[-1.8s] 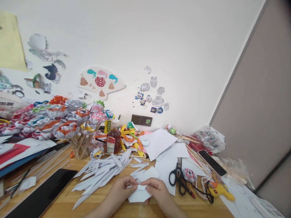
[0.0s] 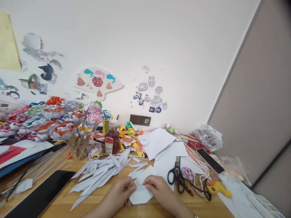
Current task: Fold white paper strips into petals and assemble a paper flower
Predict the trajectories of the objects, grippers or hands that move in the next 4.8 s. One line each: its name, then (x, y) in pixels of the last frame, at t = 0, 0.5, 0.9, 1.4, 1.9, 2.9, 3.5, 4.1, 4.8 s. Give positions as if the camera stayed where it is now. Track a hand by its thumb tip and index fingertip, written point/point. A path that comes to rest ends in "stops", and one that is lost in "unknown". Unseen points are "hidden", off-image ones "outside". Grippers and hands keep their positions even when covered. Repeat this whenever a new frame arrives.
white paper petal piece: (140, 194) (141, 189) (139, 184) (140, 182) (138, 182) (139, 182) (140, 181) (139, 177) (140, 175)
left hand: (141, 185)/(134, 192) (139, 183)/(133, 189) (137, 179)/(133, 185) (137, 179)/(137, 181) (137, 180)/(135, 180) (139, 184)/(137, 185) (137, 184)/(137, 181) (138, 183)/(132, 180) (137, 180)/(133, 184)
right hand: (147, 188)/(141, 189) (148, 179)/(146, 178) (147, 182)/(146, 175) (149, 177)/(150, 177) (145, 187)/(145, 183) (146, 182)/(145, 186) (146, 185)/(146, 182) (146, 181)/(146, 180) (147, 179)/(147, 180)

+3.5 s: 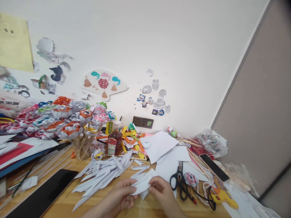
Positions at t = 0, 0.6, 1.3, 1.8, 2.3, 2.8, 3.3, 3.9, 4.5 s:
white paper petal piece: (142, 185) (141, 181) (143, 179) (142, 179) (143, 180) (142, 181) (143, 180) (139, 185) (139, 192)
left hand: (139, 187)/(139, 185) (140, 187)/(134, 183) (140, 183)/(136, 187) (140, 182)/(136, 190) (139, 181)/(135, 188) (140, 183)/(135, 187) (141, 185)/(136, 190) (143, 191)/(137, 181) (148, 193)/(142, 200)
right hand: (148, 189)/(148, 186) (149, 184)/(148, 184) (149, 183)/(149, 184) (149, 182)/(150, 185) (149, 183)/(150, 187) (148, 187)/(144, 188) (150, 182)/(151, 183) (146, 186)/(149, 187) (143, 192)/(146, 187)

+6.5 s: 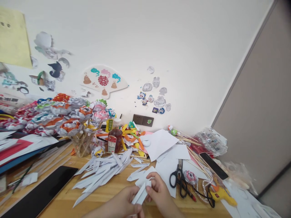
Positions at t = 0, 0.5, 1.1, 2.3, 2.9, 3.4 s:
white paper petal piece: (141, 193) (143, 198) (143, 195) (143, 185) (143, 184) (143, 176)
left hand: (143, 213)/(146, 202) (144, 215)/(144, 211) (149, 198)/(145, 204) (141, 182)/(138, 182) (141, 179)/(137, 188) (136, 173)/(135, 184)
right hand: (145, 186)/(147, 180) (148, 185)/(144, 182) (143, 191)/(144, 188) (146, 186)/(147, 182) (147, 184)/(147, 182) (155, 175)/(154, 173)

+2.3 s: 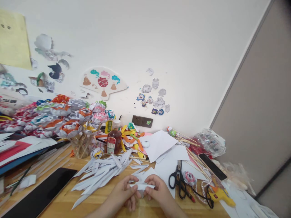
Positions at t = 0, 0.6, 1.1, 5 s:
white paper petal piece: (142, 187) (142, 186) (142, 177) hidden
left hand: (140, 183)/(137, 184) (140, 180)/(136, 190) (135, 175)/(134, 186) (165, 193)/(164, 201)
right hand: (145, 187)/(146, 183) (146, 186)/(146, 184) (154, 176)/(154, 174) (154, 206)/(152, 205)

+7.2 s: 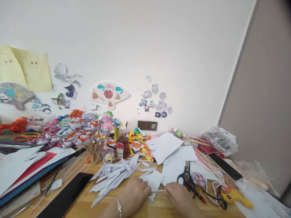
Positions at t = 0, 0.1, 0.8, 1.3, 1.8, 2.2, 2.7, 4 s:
white paper petal piece: (158, 191) (159, 190) (134, 159) hidden hidden hidden hidden hidden
white rectangular paper strip: (154, 181) (154, 181) (154, 181) (154, 181) (156, 184) (153, 185) (149, 185) (155, 178)
left hand: (150, 192)/(147, 195) (151, 191)/(146, 194) (131, 165)/(131, 170) (116, 156)/(115, 158) (151, 202)/(159, 185) (148, 182)/(149, 181) (149, 184)/(149, 180) (144, 174)/(143, 178)
right hand: (164, 189)/(168, 196) (164, 188)/(169, 196) (166, 189)/(166, 196) (163, 194)/(163, 198) (162, 194)/(161, 195) (163, 194)/(159, 191) (162, 194)/(154, 187) (162, 183)/(160, 180)

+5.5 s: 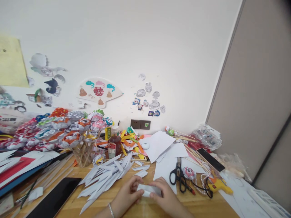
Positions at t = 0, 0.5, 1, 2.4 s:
white rectangular paper strip: (149, 190) (150, 189) (148, 193) (147, 197)
left hand: (146, 190)/(142, 184) (146, 191)/(144, 184) (147, 189)/(141, 188) (148, 190)/(139, 193)
right hand: (151, 195)/(148, 186) (152, 190)/(150, 188) (151, 197)/(150, 194) (149, 196)/(150, 202)

